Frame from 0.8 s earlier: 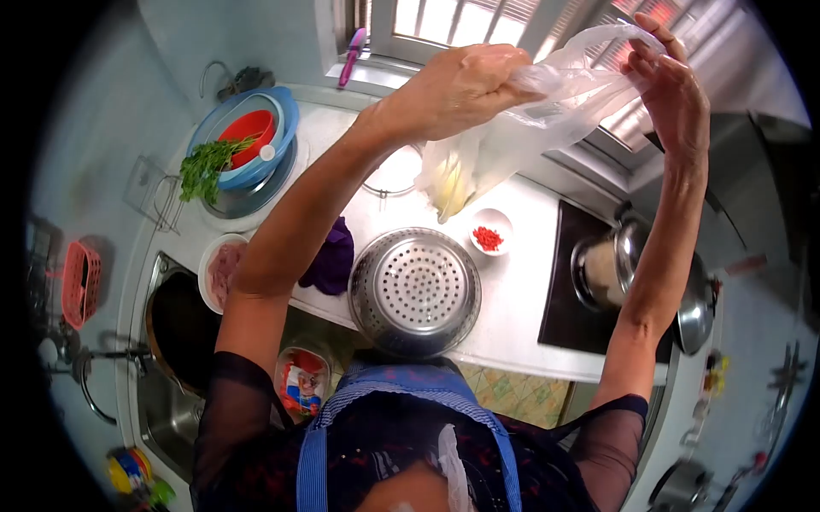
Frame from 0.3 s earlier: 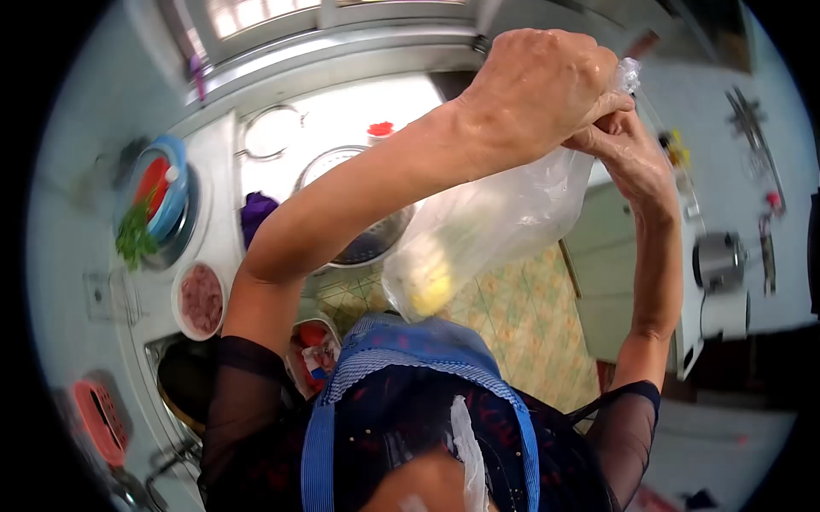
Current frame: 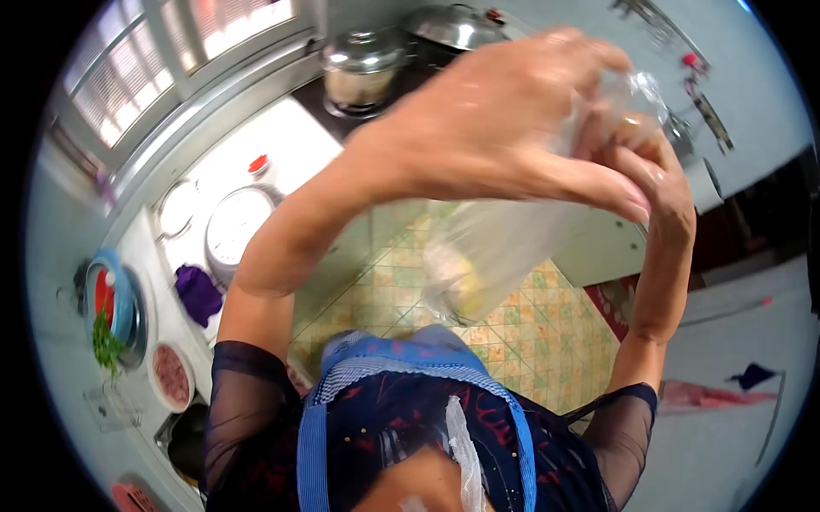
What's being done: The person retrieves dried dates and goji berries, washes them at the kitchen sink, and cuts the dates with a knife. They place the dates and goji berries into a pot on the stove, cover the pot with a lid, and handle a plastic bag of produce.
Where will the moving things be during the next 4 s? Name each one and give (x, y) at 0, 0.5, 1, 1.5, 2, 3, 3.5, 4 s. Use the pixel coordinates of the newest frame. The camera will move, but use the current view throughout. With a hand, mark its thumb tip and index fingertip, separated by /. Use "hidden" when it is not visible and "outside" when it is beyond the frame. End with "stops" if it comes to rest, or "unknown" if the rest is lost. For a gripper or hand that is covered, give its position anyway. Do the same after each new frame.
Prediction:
clear plastic bag of produce: (512, 237) (707, 295) (694, 310) (720, 299) (729, 318) (744, 264) (735, 246) (740, 236)
left hand: (627, 209)/(613, 80) (629, 324)/(658, 234) (700, 329)/(696, 321) (722, 313)/(717, 307) (728, 320)/(730, 315) (743, 266)/(740, 269) (739, 247)/(735, 248) (742, 237)/(743, 239)
right hand: (597, 160)/(579, 159) (757, 280)/(751, 268) (734, 267)/(730, 261) (704, 308)/(715, 302) (724, 320)/(722, 318) (745, 273)/(750, 264) (739, 254)/(737, 255) (742, 236)/(741, 236)

